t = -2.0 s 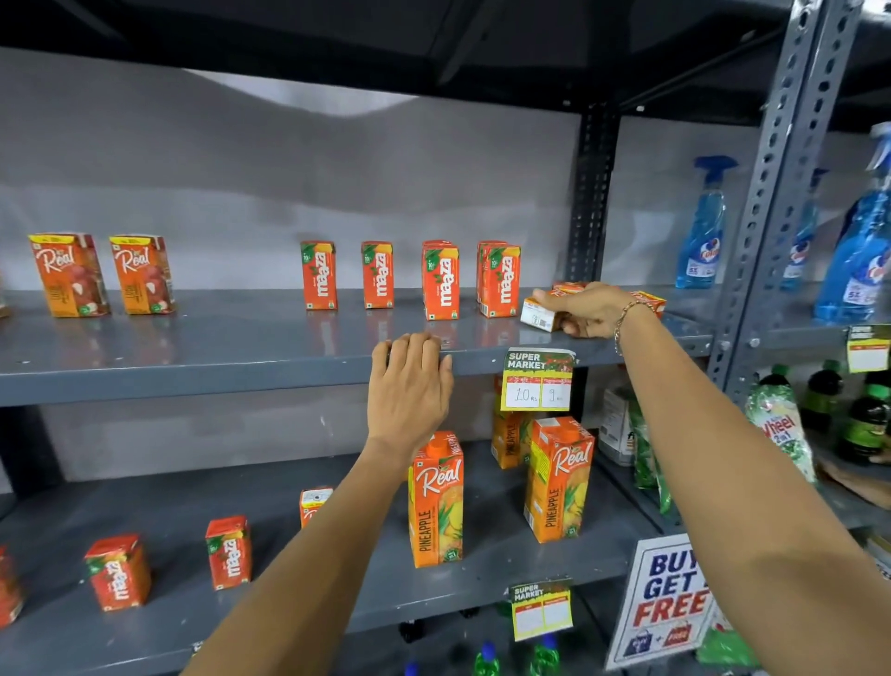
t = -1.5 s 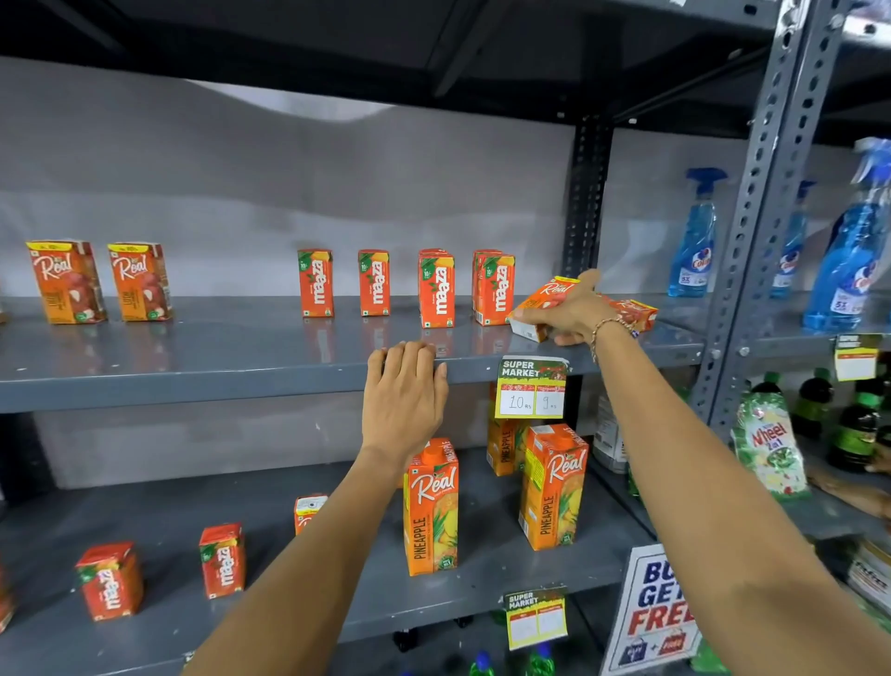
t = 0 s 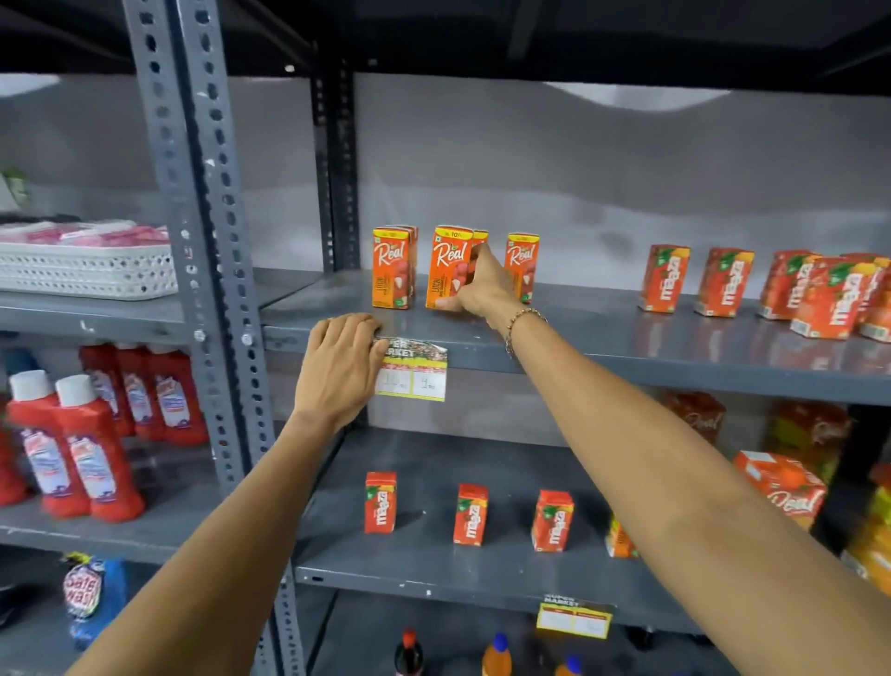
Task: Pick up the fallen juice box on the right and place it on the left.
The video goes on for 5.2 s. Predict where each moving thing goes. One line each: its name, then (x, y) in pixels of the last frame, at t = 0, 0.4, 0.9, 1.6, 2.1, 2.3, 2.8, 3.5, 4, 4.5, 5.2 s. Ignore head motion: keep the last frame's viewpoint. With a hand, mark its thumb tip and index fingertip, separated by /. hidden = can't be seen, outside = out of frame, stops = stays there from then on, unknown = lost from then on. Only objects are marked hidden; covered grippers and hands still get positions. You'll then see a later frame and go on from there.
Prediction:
small orange Real juice box: outside outside outside outside outside outside outside (572, 275) (506, 275) stops
left hand: (381, 335)/(369, 335) (380, 333)/(370, 335) (465, 345)/(457, 336) (885, 380)/(848, 371) outside/(883, 373) outside/(883, 374) (775, 364)/(735, 365) (480, 340)/(460, 337) (481, 336)/(462, 335) (541, 350)/(527, 337) outside/(860, 371)
right hand: (427, 302)/(460, 259) (430, 302)/(460, 263) (585, 304)/(577, 291) outside outside outside outside (546, 310)/(565, 275) (496, 303)/(513, 267) (637, 307)/(635, 291) outside

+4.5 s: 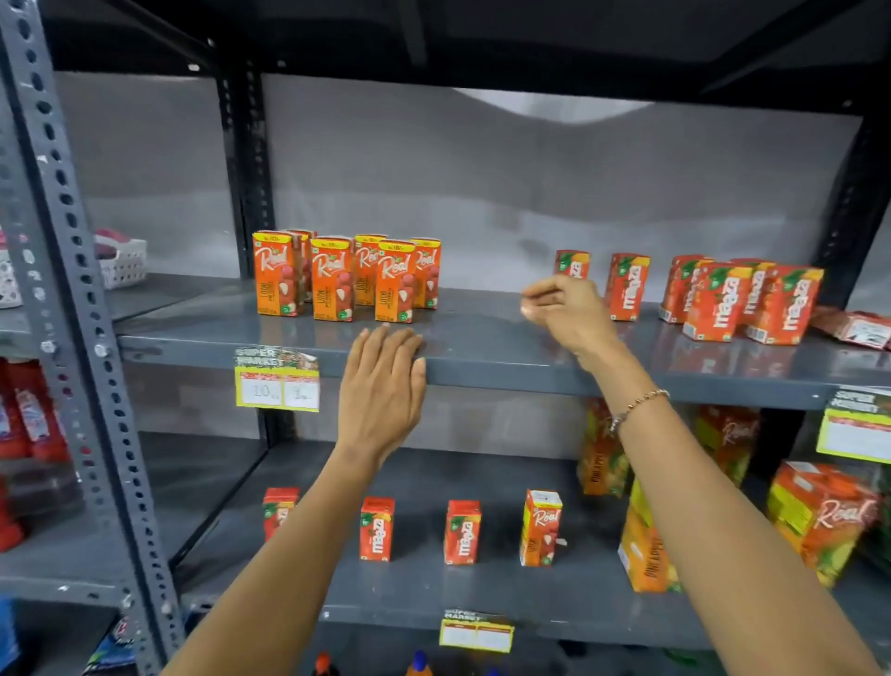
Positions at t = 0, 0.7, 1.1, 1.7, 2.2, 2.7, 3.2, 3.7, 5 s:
small red Maaza juice box: hidden outside outside outside outside (590, 295) (557, 291) stops
small red Maaza juice box: (853, 328) (853, 328) (853, 328) (853, 328) (853, 328) (853, 328) (853, 328) (853, 328) (786, 315)
left hand: (416, 357)/(410, 343) (761, 384)/(733, 372) (773, 385)/(746, 370) (772, 387)/(745, 370) (702, 374)/(670, 363) (510, 367)/(491, 356) (514, 365)/(491, 357) (601, 363)/(579, 357) (614, 366)/(587, 357)
right hand: (522, 312)/(522, 295) outside outside outside (889, 352)/(888, 339) (591, 331)/(594, 309) (554, 314)/(568, 294) (766, 292)/(753, 289) (783, 360)/(785, 330)

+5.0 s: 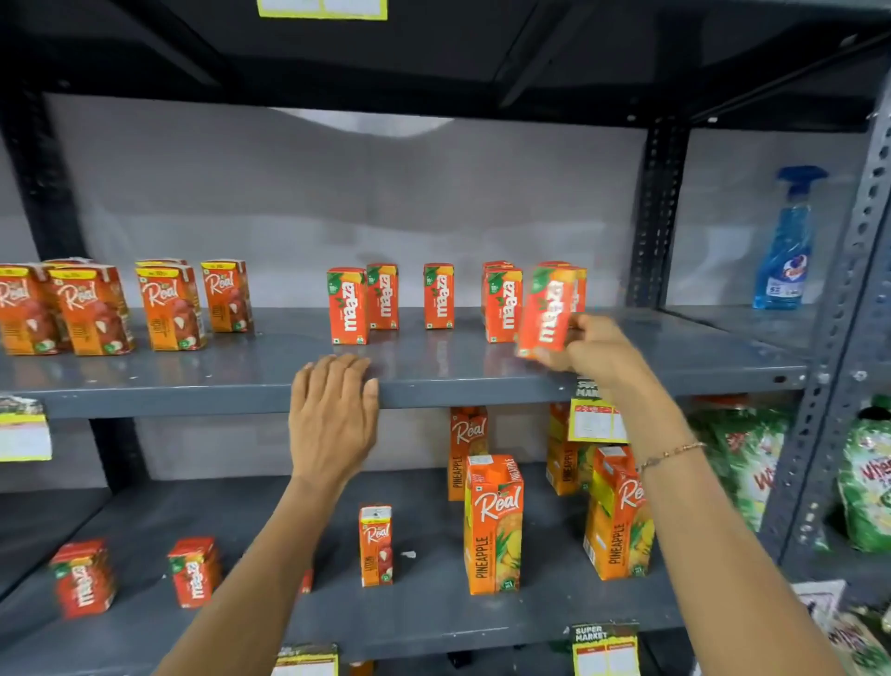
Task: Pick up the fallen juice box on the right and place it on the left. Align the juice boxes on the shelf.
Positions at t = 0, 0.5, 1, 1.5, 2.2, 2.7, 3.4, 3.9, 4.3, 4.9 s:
small orange Real juice box: (92, 309) (92, 309) (92, 309) (92, 309) (92, 309) (92, 309) (111, 304) (131, 305) (129, 303) (118, 310)
small orange Real juice box: (171, 307) (171, 307) (171, 307) (171, 307) (171, 307) (171, 307) (181, 301) (201, 302) stops
small red Maaza juice box: (348, 307) (348, 307) (348, 300) (374, 301) stops
small red Maaza juice box: (548, 314) (414, 305) (414, 299) (443, 300) stops
left hand: (369, 378)/(359, 371) (314, 382)/(309, 387) (371, 328)/(327, 307) (396, 327)/(351, 303) (403, 328)/(356, 303) (196, 319)/(177, 308) (129, 335)/(70, 304) (149, 334)/(102, 306) (149, 335)/(104, 308) (211, 336)/(171, 305)
right hand: (528, 357)/(539, 328) (398, 325)/(425, 309) (389, 325)/(431, 295) (419, 326)/(458, 297) (417, 326)/(455, 297) (344, 323)/(363, 315) (139, 330)/(206, 298) (165, 329)/(220, 301) (159, 331)/(216, 301) (327, 345)/(386, 322)

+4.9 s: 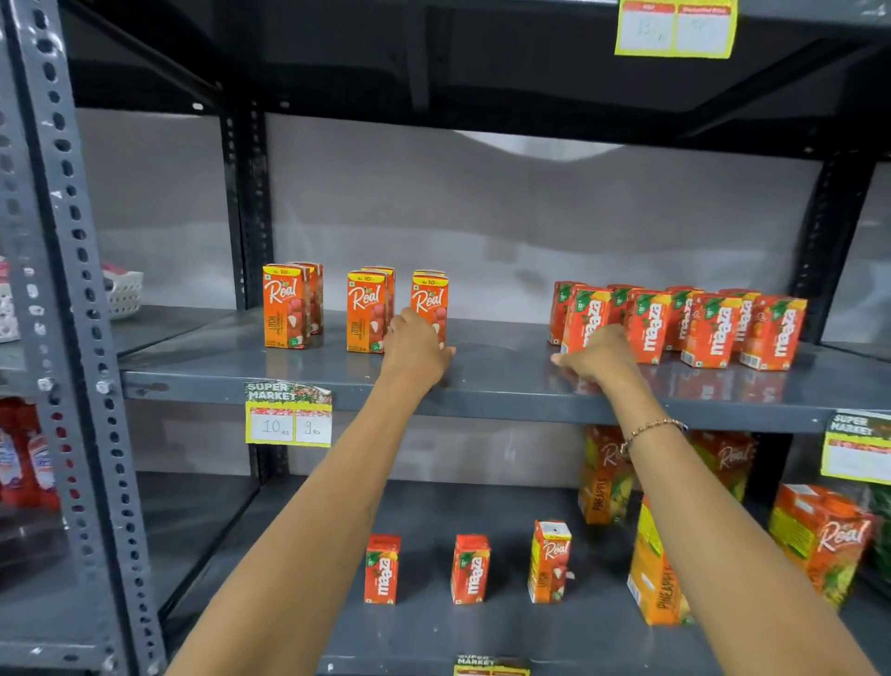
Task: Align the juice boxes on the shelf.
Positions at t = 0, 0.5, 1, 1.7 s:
right hand: (548, 358)/(597, 340) (561, 342)/(603, 325) (619, 354)/(677, 332) (614, 350)/(657, 334)

